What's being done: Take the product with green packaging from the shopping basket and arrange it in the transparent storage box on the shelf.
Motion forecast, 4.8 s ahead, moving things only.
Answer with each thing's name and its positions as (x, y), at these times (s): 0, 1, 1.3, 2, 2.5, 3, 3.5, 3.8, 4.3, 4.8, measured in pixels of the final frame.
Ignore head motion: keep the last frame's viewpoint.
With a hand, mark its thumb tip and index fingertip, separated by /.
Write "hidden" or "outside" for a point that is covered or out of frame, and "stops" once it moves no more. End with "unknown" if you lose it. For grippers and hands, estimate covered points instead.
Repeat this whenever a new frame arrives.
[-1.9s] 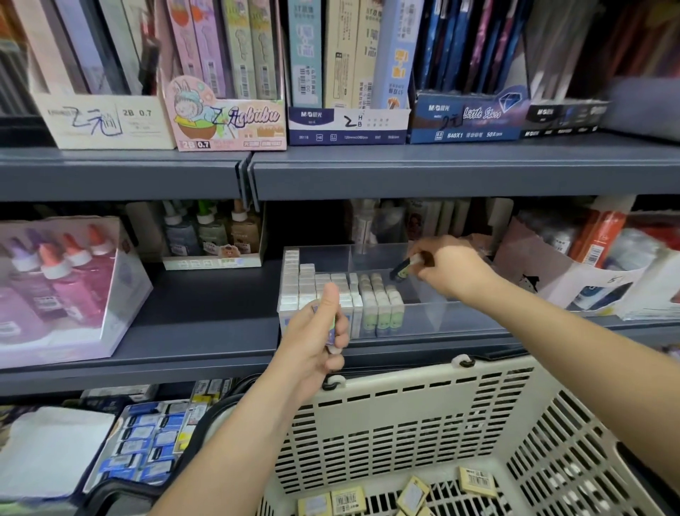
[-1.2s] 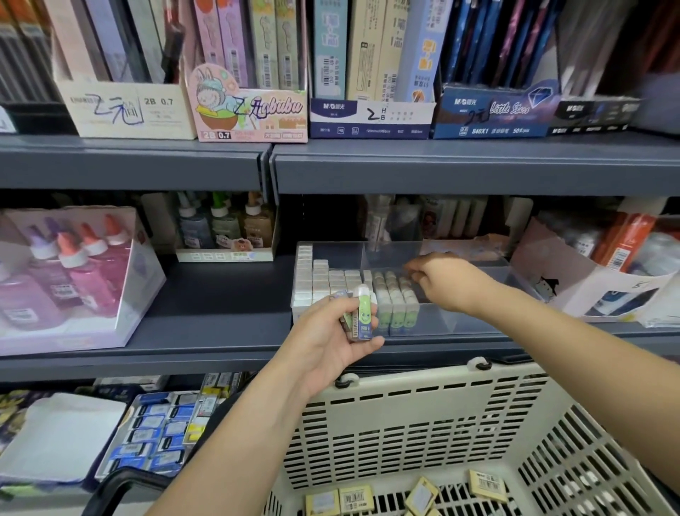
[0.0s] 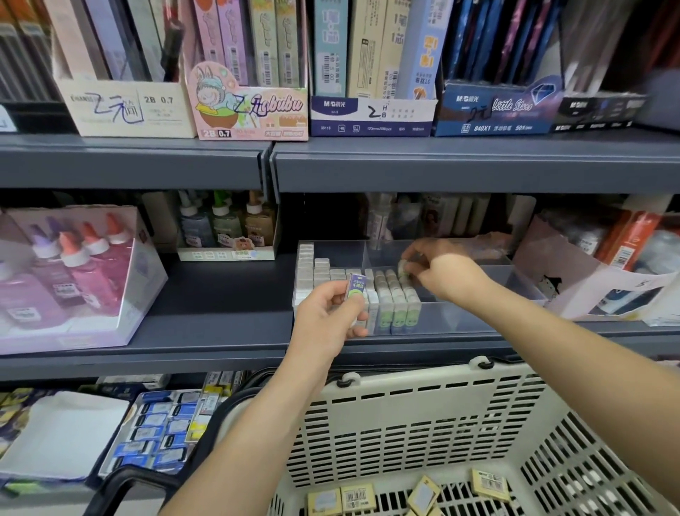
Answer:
green-sleeved eraser: (356, 289) (393, 314) (429, 292) (424, 311) stops
left hand: (360, 295)/(363, 285) (400, 317)/(379, 290) (377, 306)/(374, 291) (337, 305)/(299, 271) (347, 330)/(316, 288) (384, 510)/(376, 501) outside outside (410, 515)/outside outside
right hand: (407, 261)/(403, 260) (396, 328)/(383, 300) (433, 283)/(436, 276) (428, 300)/(418, 294) (462, 321)/(450, 292) outside outside outside outside outside

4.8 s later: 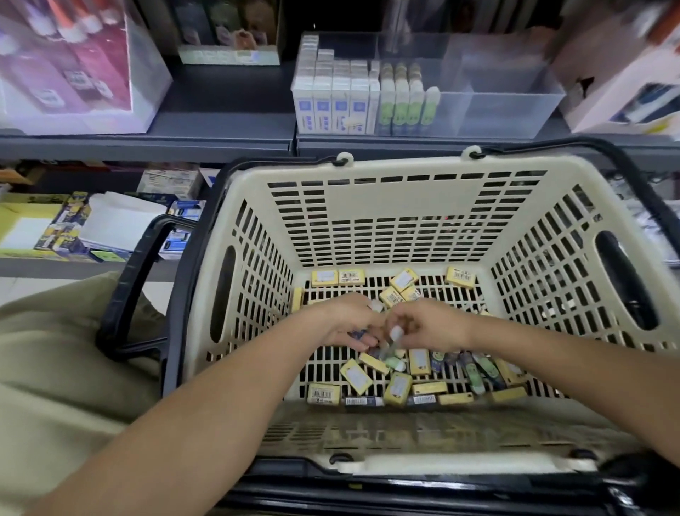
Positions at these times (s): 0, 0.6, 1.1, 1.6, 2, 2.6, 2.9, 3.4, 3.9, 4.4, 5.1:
green-sleeved eraser: (368, 319) (361, 313) (352, 310) (344, 304) (347, 305) (356, 291) (370, 226) (373, 90) (368, 86) stops
green-sleeved eraser: (390, 342) (371, 314) (364, 311) (354, 306) (358, 308) (367, 294) (384, 228) (387, 87) (383, 85) (386, 86) (391, 83)
green-sleeved eraser: (393, 363) (384, 357) (378, 327) (364, 311) (367, 313) (377, 297) (398, 232) (408, 68) (399, 64) (399, 75) (428, 73)
green-sleeved eraser: (363, 401) (363, 401) (363, 401) (363, 401) (358, 405) (391, 308) (418, 261) (470, 67) (434, 85) (433, 87) (431, 90)
left hand: (387, 321)/(385, 325) (374, 317)/(377, 311) (375, 321)/(369, 309) (376, 314)/(356, 290) (378, 320)/(369, 301) (386, 304)/(379, 289) (405, 232)/(397, 214) (405, 95)/(398, 70) (401, 91)/(396, 70) (401, 92)/(399, 92) (397, 92)/(398, 67)
right hand: (396, 344)/(391, 334) (393, 359)/(392, 347) (384, 328)/(388, 321) (377, 378)/(369, 383) (371, 404)/(372, 398) (397, 293)/(391, 295) (423, 236)/(420, 237) (487, 66)/(495, 48) (428, 80)/(424, 82) (405, 82)/(388, 64) (429, 75)/(431, 76)

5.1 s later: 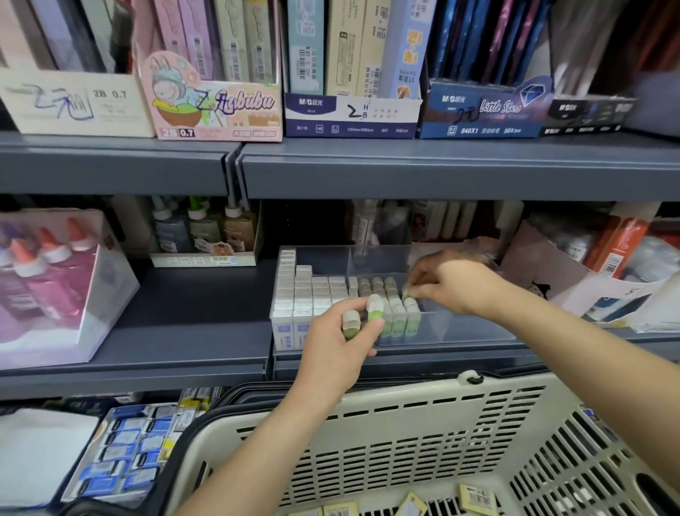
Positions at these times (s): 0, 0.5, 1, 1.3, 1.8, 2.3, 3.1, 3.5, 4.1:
green-sleeved eraser: (352, 325) (354, 325) (351, 315) (347, 295) (358, 295) (428, 255) (412, 271) (403, 280) (403, 283)
green-sleeved eraser: (375, 313) (380, 314) (423, 260) (408, 283) (408, 288) (407, 294) stops
left hand: (381, 318)/(382, 301) (386, 320)/(388, 303) (367, 307)/(357, 310) (356, 300)/(352, 299) (365, 303)/(362, 285) (345, 304)/(329, 275) (350, 312)/(332, 280) (350, 312)/(334, 282) (348, 318)/(339, 296)
right hand: (405, 289)/(407, 290) (381, 292)/(373, 287) (428, 246)/(423, 246) (416, 273)/(403, 276) (387, 271)/(375, 267) (442, 239)/(429, 238) (426, 262)/(412, 263) (414, 274)/(403, 272) (434, 300)/(424, 295)

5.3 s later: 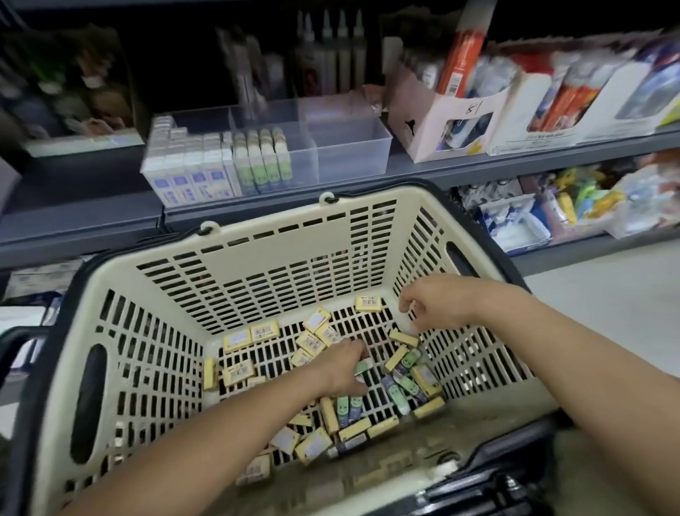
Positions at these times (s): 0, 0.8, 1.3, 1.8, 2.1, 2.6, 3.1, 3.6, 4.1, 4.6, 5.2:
bunch of green-sleeved erasers: (360, 369) (333, 361) (306, 335) (322, 366) (300, 363) (293, 367) (317, 362) (318, 363) (320, 357) (315, 351) (307, 338)
left hand: (371, 390)/(366, 353) (333, 373)/(325, 364) (307, 343)/(304, 343) (333, 360)/(345, 352) (321, 363)/(317, 355) (321, 361)/(318, 362) (341, 362)/(337, 357) (340, 362)/(335, 354) (338, 352)/(335, 348) (336, 346)/(332, 345) (329, 333)/(326, 333)
right hand: (404, 325)/(395, 306) (371, 388)/(361, 372) (317, 419)/(321, 385) (317, 355)/(325, 336) (331, 405)/(329, 396) (334, 391)/(337, 393) (425, 372)/(416, 367) (395, 400)/(412, 375) (341, 354)/(350, 342) (334, 345)/(336, 338) (337, 343)/(333, 328)

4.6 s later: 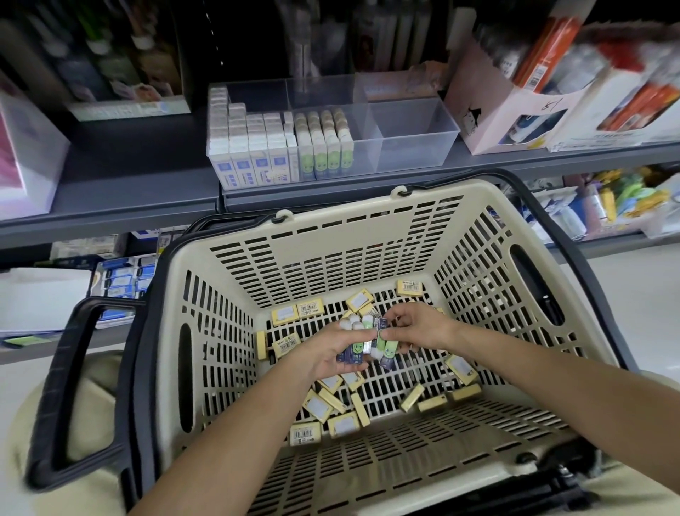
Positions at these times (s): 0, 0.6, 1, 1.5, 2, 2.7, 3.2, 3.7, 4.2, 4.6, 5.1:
bunch of green-sleeved erasers: (359, 337) (353, 325) (364, 337) (353, 334) (347, 333) (355, 333) (352, 319) (350, 279) (331, 195) (293, 159) (299, 162)
green-sleeved eraser: hidden hidden (388, 339) (385, 361) (385, 361) (385, 361) (383, 331) (369, 277) (381, 154) (361, 135) (357, 149)
left hand: (380, 335)/(374, 332) (376, 323)/(369, 321) (385, 316)/(384, 323) (376, 335)/(367, 322) (372, 329)/(363, 320) (380, 332)/(372, 326) (378, 323)/(361, 307) (374, 281)/(367, 266) (359, 215)/(348, 193) (321, 167)/(303, 154) (331, 168)/(311, 154)
right hand: (378, 334)/(379, 326) (382, 333)/(380, 318) (380, 320)/(374, 314) (405, 323)/(402, 318) (404, 338)/(405, 331) (372, 327)/(376, 326) (376, 326)/(372, 316) (361, 270)/(363, 266) (390, 151)/(391, 143) (362, 131)/(361, 126) (361, 128)/(351, 131)

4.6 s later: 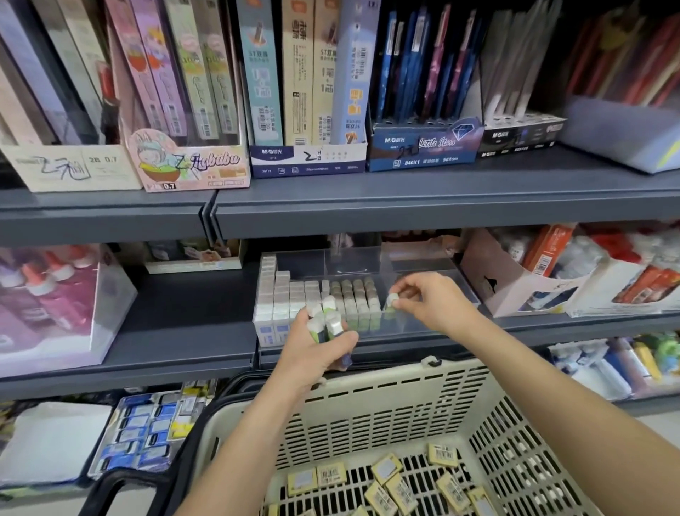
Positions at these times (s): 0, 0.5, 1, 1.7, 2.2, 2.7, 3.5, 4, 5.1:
bunch of green-sleeved erasers: (328, 329) (333, 331) (355, 326) (344, 336) (344, 335) (337, 330) (321, 311) (358, 329) (340, 319)
green-sleeved eraser: hidden hidden (373, 327) (387, 293) (384, 300) (388, 294) (388, 294) (388, 294) (386, 302)
left hand: (354, 337)/(338, 323) (363, 339)/(345, 322) (392, 349)/(367, 319) (368, 336)/(355, 325) (368, 336)/(355, 325) (361, 322)/(349, 319) (348, 307)/(332, 310) (377, 339)/(366, 321) (359, 330)/(348, 316)
right hand: (390, 301)/(390, 297) (389, 298)/(380, 298) (365, 329)/(372, 328) (387, 288)/(384, 285) (385, 292)/(383, 291) (382, 331)/(374, 325) (388, 349)/(384, 330) (380, 313)/(372, 306) (387, 288)/(384, 292)

